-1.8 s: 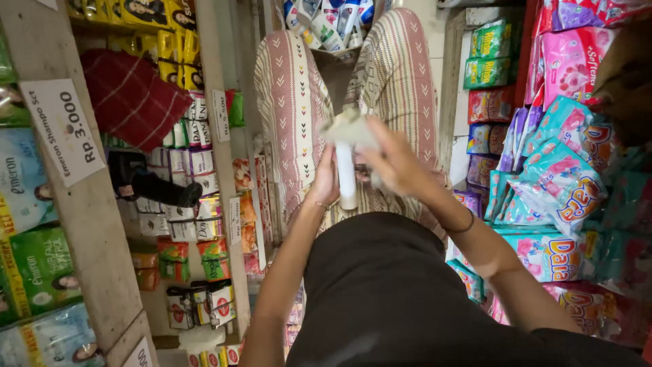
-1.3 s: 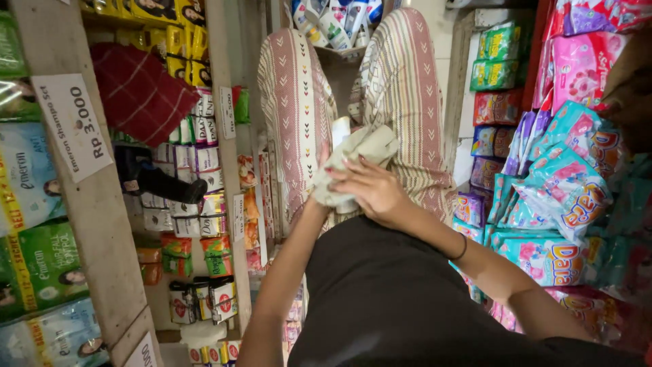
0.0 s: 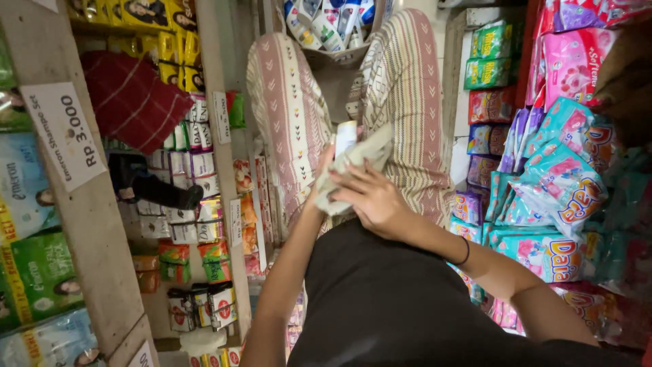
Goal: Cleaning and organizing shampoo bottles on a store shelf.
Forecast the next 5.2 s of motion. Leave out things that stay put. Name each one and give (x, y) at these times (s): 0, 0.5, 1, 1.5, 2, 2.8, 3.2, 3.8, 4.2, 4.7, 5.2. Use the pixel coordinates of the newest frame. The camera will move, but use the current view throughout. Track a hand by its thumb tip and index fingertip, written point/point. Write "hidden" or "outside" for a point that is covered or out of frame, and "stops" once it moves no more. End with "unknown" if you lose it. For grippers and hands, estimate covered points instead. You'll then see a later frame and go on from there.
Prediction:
white Dove shampoo bottle: (344, 153) (345, 165) (340, 177) (331, 158) (330, 158) (329, 157) (324, 154) (333, 151) (329, 155) (328, 165) (333, 157)
beige wiping cloth: (351, 168) (364, 187) (326, 139) (346, 194) (311, 163) (319, 149) (328, 98) (336, 174) (341, 202) (304, 136) (341, 204)
left hand: (337, 140)/(354, 136) (338, 142)/(348, 134) (333, 157)/(335, 144) (319, 143)/(330, 137) (312, 147)/(332, 136) (314, 142)/(328, 137) (305, 136)/(321, 133) (316, 135)/(330, 133) (304, 124)/(324, 111) (277, 141)/(314, 121) (329, 132)/(325, 114)
right hand: (356, 204)/(336, 195) (373, 194)/(353, 189) (349, 155)/(326, 145) (364, 203)/(349, 196) (348, 176)/(336, 180) (330, 167)/(312, 145) (341, 114)/(332, 87) (357, 194)/(334, 178) (361, 210)/(344, 195) (325, 149)/(300, 141) (361, 219)/(332, 209)

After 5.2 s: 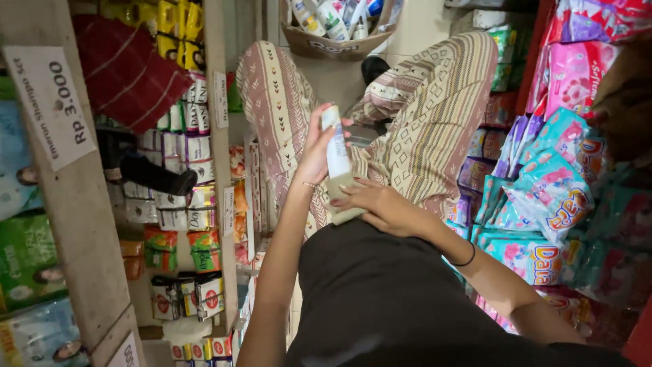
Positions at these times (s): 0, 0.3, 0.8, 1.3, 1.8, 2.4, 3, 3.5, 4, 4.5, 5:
white Dove shampoo bottle: (337, 150) (333, 156) (334, 166) (339, 156) (349, 155) (338, 158) (332, 174) (333, 163) (319, 174) (309, 166) (313, 162)
beige wiping cloth: (344, 200) (376, 185) (321, 159) (336, 113) (368, 111) (367, 101) (322, 127) (350, 213) (301, 133) (336, 200) (300, 115)
left hand: (335, 124)/(332, 105) (348, 150)/(344, 138) (354, 177)/(353, 157) (350, 166)/(350, 155) (358, 164)/(355, 147) (331, 140)/(348, 145) (308, 135)/(344, 126) (321, 128)/(331, 112) (271, 132)/(305, 111) (288, 129)/(300, 125) (281, 127)/(302, 115)
right hand: (364, 216)/(335, 203) (394, 181)/(384, 171) (327, 157)/(333, 157) (349, 103)/(340, 103) (382, 97)/(366, 97) (396, 84)/(372, 80) (333, 154)/(311, 136) (361, 234)/(346, 218) (315, 152)/(298, 132) (348, 209)/(335, 197) (310, 128)/(296, 108)

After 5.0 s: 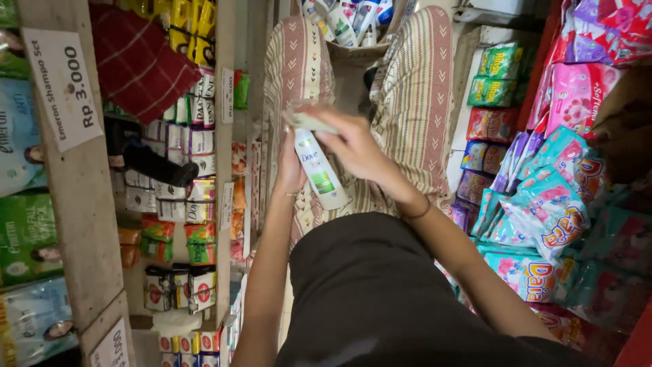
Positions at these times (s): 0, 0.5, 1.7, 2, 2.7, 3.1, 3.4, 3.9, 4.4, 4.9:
white Dove shampoo bottle: (317, 165) (317, 167) (305, 149) (308, 147) (302, 148) (310, 147) (306, 150) (300, 153) (307, 149) (299, 154)
beige wiping cloth: (309, 118) (350, 193) (369, 188) (334, 181) (331, 187) (336, 186) (331, 191) (332, 193) (338, 189) (331, 188)
left hand: (288, 128)/(310, 118) (293, 129)/(318, 120) (270, 126)/(292, 124) (275, 122)/(302, 127) (271, 125)/(294, 123) (278, 121)/(301, 120) (276, 124)/(299, 123) (270, 127)/(291, 130) (278, 123)/(301, 123) (270, 128)/(292, 129)
right hand: (318, 131)/(305, 110) (362, 199)/(353, 187) (369, 186)/(367, 164) (317, 199)/(332, 154) (322, 216)/(338, 157) (319, 199)/(336, 147) (319, 206)/(327, 162) (323, 186)/(317, 168) (320, 198)/(324, 155) (318, 199)/(326, 165)

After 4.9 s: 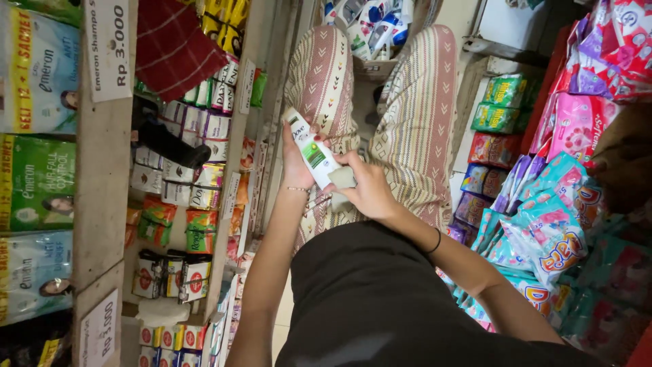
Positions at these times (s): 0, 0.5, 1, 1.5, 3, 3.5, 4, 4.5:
white Dove shampoo bottle: (311, 150) (339, 152) (349, 175) (329, 192) (308, 178) (322, 204) (288, 198) hidden
beige wiping cloth: (342, 180) (395, 136) (340, 151) (292, 154) (161, 122) stops
red checked cloth: (175, 49) (175, 49) (175, 49) (175, 49) (193, 53) (287, 174) (245, 184) (241, 175)
left hand: (286, 121)/(307, 124) (317, 122)/(344, 127) (366, 178)/(362, 153) (343, 201)/(339, 184) (289, 158)/(315, 161) (282, 155)/(314, 151) (250, 154)/(257, 143) (238, 159)/(238, 133)
right hand: (326, 192)/(339, 160) (389, 129)/(396, 116) (332, 161)/(338, 146) (287, 139)/(279, 134) (197, 36)/(193, 7) (325, 198)/(328, 190) (267, 197)/(236, 158) (260, 204)/(254, 177)

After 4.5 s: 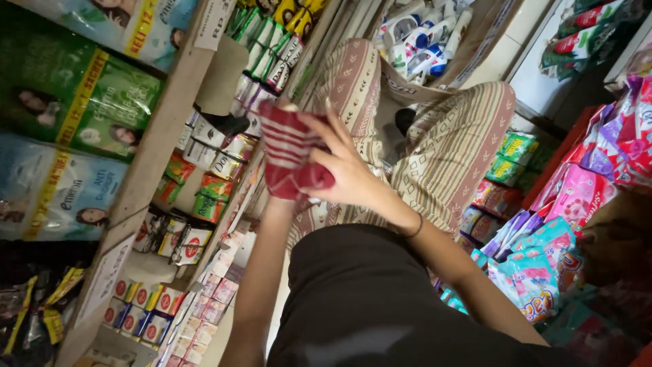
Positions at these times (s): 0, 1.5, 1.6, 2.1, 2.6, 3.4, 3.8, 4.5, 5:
white Dove shampoo bottle: hidden (339, 166) (341, 172) (344, 163) (350, 181) (370, 178) (364, 174) (362, 201) (350, 174)
red checked cloth: (293, 153) (336, 203) (335, 172) (346, 202) (354, 131) (394, 134) (383, 151) (371, 146) (367, 163)
left hand: (282, 136)/(289, 111) (313, 143)/(350, 134) (321, 141)/(366, 150) (327, 143)/(357, 135) (337, 150)/(350, 148) (365, 165)/(364, 152) (353, 160)/(357, 138) (326, 131)/(348, 123) (343, 129)/(346, 121)
right hand: (298, 187)/(304, 158) (346, 221)/(343, 220) (342, 182)/(336, 177) (355, 224)/(348, 216) (349, 137)/(350, 110) (388, 137)/(391, 122) (379, 167)/(388, 140) (351, 158)/(385, 124) (352, 190)/(366, 149)

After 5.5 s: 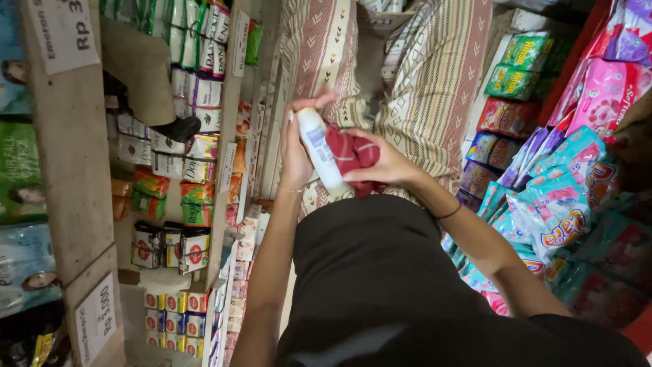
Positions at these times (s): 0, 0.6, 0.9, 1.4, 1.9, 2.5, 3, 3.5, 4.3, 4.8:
white Dove shampoo bottle: (321, 151) (344, 176) (322, 141) (294, 117) (291, 140) (338, 175) (320, 171) (292, 171) (282, 171) (287, 161)
red checked cloth: (354, 156) (340, 120) (345, 154) (327, 170) (322, 188) (303, 118) (270, 131) (160, 52) stops
black handheld barcode scanner: (171, 127) (171, 127) (171, 127) (171, 127) (171, 127) (171, 127) (171, 127) (171, 127) (153, 112) (274, 177)
left hand: (297, 114)/(314, 103) (311, 122)/(318, 95) (318, 113)/(315, 86) (274, 98)/(283, 83) (264, 109)/(272, 90) (305, 141)/(326, 118) (340, 178)/(315, 151) (287, 165)/(282, 150) (267, 165)/(278, 148) (278, 161)/(294, 147)
right hand: (347, 179)/(339, 134) (325, 144)/(345, 93) (340, 184)/(350, 130) (335, 186)/(322, 182) (332, 205)/(325, 175) (308, 124)/(319, 83) (291, 132)/(277, 89) (152, 123)/(123, 101) (153, 130)/(118, 94) (314, 204)/(258, 160)

